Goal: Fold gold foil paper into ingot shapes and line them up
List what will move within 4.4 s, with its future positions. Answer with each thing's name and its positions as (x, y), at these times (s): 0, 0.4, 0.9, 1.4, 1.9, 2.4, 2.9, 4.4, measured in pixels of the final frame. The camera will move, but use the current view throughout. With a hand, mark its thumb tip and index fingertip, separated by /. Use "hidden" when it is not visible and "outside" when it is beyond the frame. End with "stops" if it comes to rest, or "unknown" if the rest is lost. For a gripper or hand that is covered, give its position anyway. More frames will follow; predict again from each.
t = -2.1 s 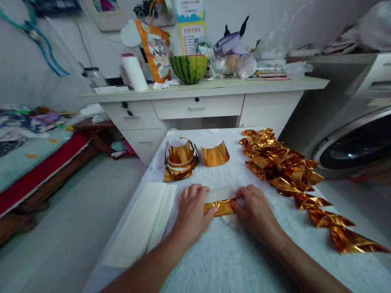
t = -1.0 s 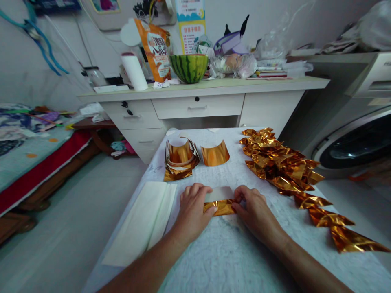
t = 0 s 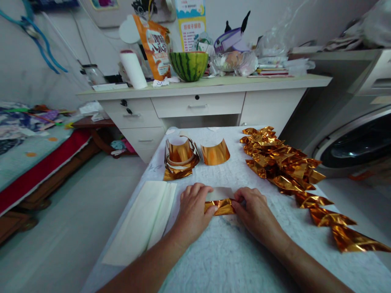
left hand: (212, 206)/(214, 194) (213, 206)/(214, 194) (216, 207)/(223, 206) (217, 210)/(229, 210) (222, 211)/(227, 213) (221, 211)/(228, 212) (221, 212)/(229, 212) (221, 210)/(218, 211)
right hand: (234, 201)/(234, 203) (233, 202)/(235, 210) (233, 202)/(237, 210) (233, 205)/(234, 210) (232, 207)/(230, 212) (233, 207)/(232, 212) (232, 203)/(235, 211) (230, 208)/(235, 217)

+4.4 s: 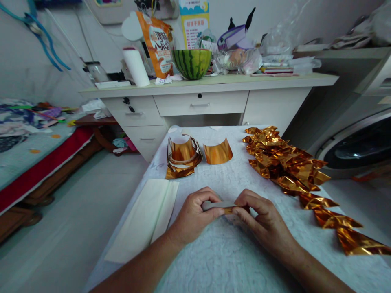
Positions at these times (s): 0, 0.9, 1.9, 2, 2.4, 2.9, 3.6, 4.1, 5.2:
left hand: (224, 210)/(221, 210) (223, 208)/(217, 209) (213, 201)/(213, 181) (213, 201)/(214, 184) (213, 202)/(218, 202) (217, 211)/(219, 204) (206, 212)/(217, 204) (205, 213)/(218, 205) (216, 205)/(217, 211)
right hand: (234, 208)/(238, 217) (235, 204)/(243, 217) (236, 199)/(239, 208) (236, 200)/(240, 209) (237, 199)/(233, 201) (227, 205)/(229, 204) (230, 207)/(238, 200) (246, 204)/(248, 194) (242, 207)/(235, 210)

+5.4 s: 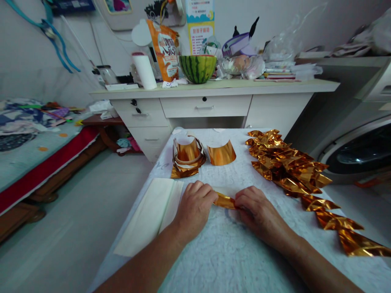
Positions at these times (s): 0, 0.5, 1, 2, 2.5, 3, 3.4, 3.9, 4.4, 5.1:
gold foil sheet with white backing: (225, 200) (224, 212) (226, 209) (226, 210) (226, 211) (226, 211) (225, 211) (226, 211) (227, 210) (220, 203)
left hand: (213, 198)/(214, 203) (219, 224)/(223, 221) (223, 219)/(223, 223) (222, 215)/(221, 222) (222, 214)/(220, 222) (220, 216)/(220, 217) (218, 216)/(220, 220) (215, 218)/(220, 219) (213, 218)/(219, 218) (217, 208)/(213, 178)
right hand: (242, 208)/(236, 211) (232, 219)/(229, 222) (233, 217)/(235, 223) (233, 213)/(234, 218) (233, 212)/(233, 217) (232, 211)/(233, 216) (231, 212)/(232, 215) (234, 213)/(230, 208) (237, 206)/(237, 202) (235, 210)/(235, 208)

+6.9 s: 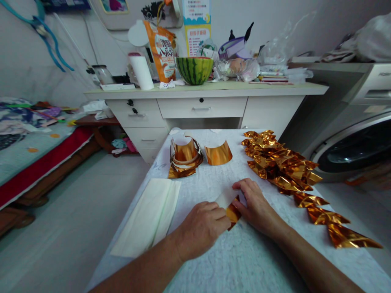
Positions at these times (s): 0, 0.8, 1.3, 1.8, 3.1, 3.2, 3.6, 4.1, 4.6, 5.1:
left hand: (228, 226)/(226, 231) (218, 224)/(221, 226) (217, 219)/(219, 224) (215, 218)/(216, 221) (216, 217)/(217, 217) (217, 217)/(217, 216) (216, 217)/(217, 217) (216, 218)/(219, 218) (218, 219)/(221, 218) (219, 215)/(218, 198)
right hand: (237, 200)/(233, 191) (229, 221)/(230, 228) (230, 216)/(231, 222) (231, 215)/(231, 220) (232, 213)/(225, 197) (229, 215)/(225, 196) (235, 214)/(225, 188) (243, 219)/(231, 185) (238, 203)/(239, 197) (236, 199)/(236, 188)

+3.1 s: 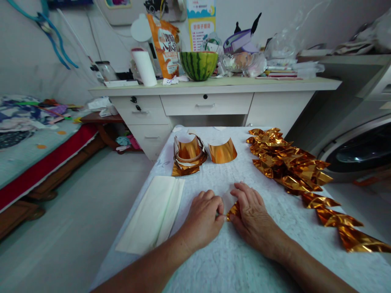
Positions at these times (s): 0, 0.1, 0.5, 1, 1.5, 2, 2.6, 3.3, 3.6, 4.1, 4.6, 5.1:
gold foil sheet with white backing: (230, 208) (231, 209) (232, 206) (234, 205) (233, 206) (233, 202) (236, 193) (231, 197) (230, 196) (230, 197) (228, 194) (226, 191)
left hand: (220, 216)/(222, 215) (221, 216)/(222, 215) (220, 216)/(222, 216) (221, 217)/(223, 217) (222, 217)/(225, 217) (223, 214)/(223, 196) (222, 196)/(223, 199) (217, 191)/(214, 200) (221, 192)/(218, 197) (216, 190)/(214, 199) (215, 190)/(211, 189) (226, 203)/(219, 181)
right hand: (236, 213)/(230, 196) (233, 214)/(229, 195) (240, 213)/(229, 187) (248, 219)/(236, 184) (243, 202)/(243, 196) (242, 198)/(241, 187) (245, 197)/(242, 194) (239, 206)/(235, 206) (239, 202)/(233, 202) (241, 203)/(246, 198) (241, 200)/(243, 190) (239, 205)/(235, 207)

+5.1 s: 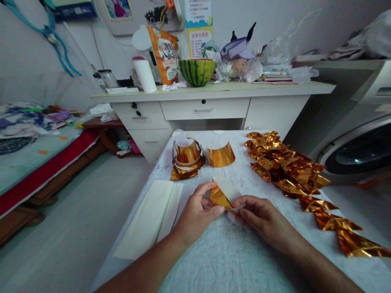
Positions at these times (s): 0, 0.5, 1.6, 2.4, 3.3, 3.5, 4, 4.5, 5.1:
gold foil sheet with white backing: (224, 195) (226, 201) (223, 208) (224, 208) (224, 208) (224, 208) (224, 207) (225, 210) (228, 210)
left hand: (223, 207)/(217, 185) (220, 204)/(220, 186) (215, 208)/(225, 200) (214, 220)/(220, 221) (220, 223)/(219, 222) (220, 222)/(219, 222) (221, 223)/(219, 222) (217, 223)/(220, 223) (213, 224)/(219, 223)
right hand: (236, 210)/(233, 211) (245, 217)/(232, 205) (230, 227)/(228, 231) (228, 219)/(228, 223) (228, 217)/(228, 222) (229, 217)/(228, 220) (227, 219)/(228, 221) (237, 220)/(229, 207) (239, 197)/(232, 192)

